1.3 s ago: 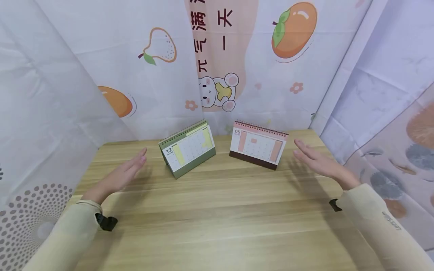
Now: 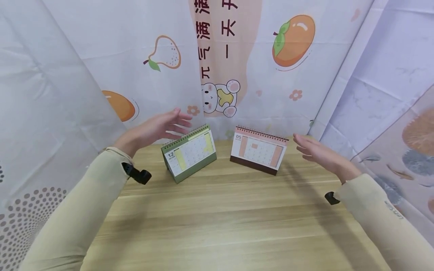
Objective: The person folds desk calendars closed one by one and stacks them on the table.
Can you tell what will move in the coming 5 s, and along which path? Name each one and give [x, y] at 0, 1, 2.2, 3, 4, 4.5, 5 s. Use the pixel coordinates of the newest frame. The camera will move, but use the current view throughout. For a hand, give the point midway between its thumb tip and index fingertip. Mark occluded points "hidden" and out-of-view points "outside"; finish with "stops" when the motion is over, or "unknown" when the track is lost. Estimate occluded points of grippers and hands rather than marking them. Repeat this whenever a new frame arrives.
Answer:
left hand: [183, 113] [226, 130] [241, 126] stops

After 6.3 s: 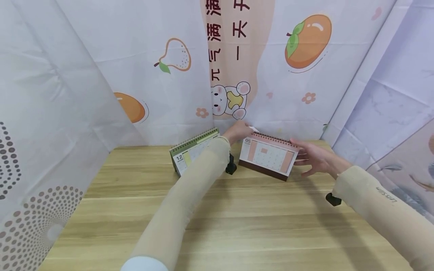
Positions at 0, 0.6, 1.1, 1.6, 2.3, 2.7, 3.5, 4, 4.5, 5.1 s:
brown 2027 desk calendar with pink pages: [269, 157] [269, 157] [269, 156] [269, 155] [270, 149] stops
left hand: [249, 132] [249, 132] [252, 133] [252, 134] [252, 131] [253, 127] [253, 127] [252, 127] [251, 125] [246, 121]
right hand: [290, 148] [289, 143] [289, 142] [289, 140] [289, 138] [290, 139] [290, 139] [290, 139] [290, 138] [296, 136]

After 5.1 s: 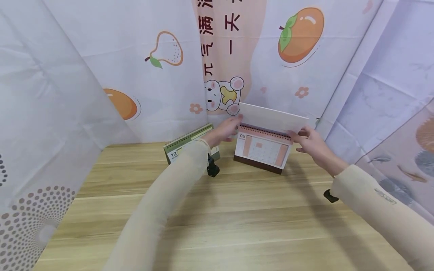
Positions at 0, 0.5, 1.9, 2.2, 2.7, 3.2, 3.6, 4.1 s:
left hand: [240, 117] [239, 117] [239, 142] [236, 146] [237, 149] [237, 145] stops
right hand: [290, 131] [299, 137] [282, 155] [281, 158] [280, 162] [284, 158] [286, 157] [288, 155]

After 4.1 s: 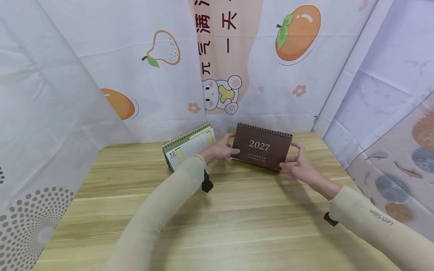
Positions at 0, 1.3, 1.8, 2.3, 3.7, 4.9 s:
brown 2027 desk calendar with pink pages: [261, 148] [261, 149] [261, 149] [262, 149] [260, 146] [232, 159]
left hand: [236, 142] [236, 143] [237, 143] [237, 143] [232, 157] [200, 178]
right hand: [287, 153] [278, 155] [280, 154] [279, 156] [281, 160] [255, 169]

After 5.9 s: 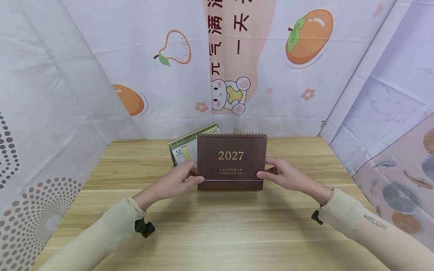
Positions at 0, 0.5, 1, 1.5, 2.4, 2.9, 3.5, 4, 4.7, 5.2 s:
brown 2027 desk calendar with pink pages: [231, 162] [231, 166] [231, 167] [231, 170] [235, 174] [236, 175] [237, 178] [240, 185] stops
left hand: [199, 178] [204, 176] [202, 167] [201, 163] [205, 165] [208, 167] [208, 171] [215, 179] [219, 187] [218, 189]
right hand: [254, 171] [256, 166] [258, 164] [258, 161] [259, 163] [260, 164] [261, 170] [260, 175] [259, 180] [259, 183]

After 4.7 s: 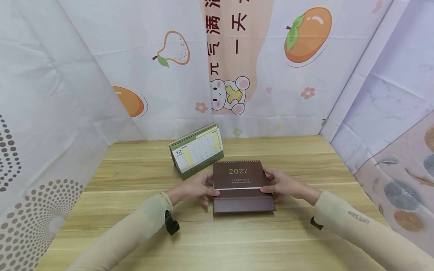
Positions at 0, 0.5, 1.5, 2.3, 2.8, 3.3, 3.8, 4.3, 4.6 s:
left hand: [219, 187] [218, 189] [214, 187] [216, 191] [216, 194] [215, 194] [215, 194] [213, 189] [200, 182]
right hand: [260, 179] [260, 183] [260, 186] [258, 191] [257, 193] [257, 192] [257, 192] [255, 190] [248, 170]

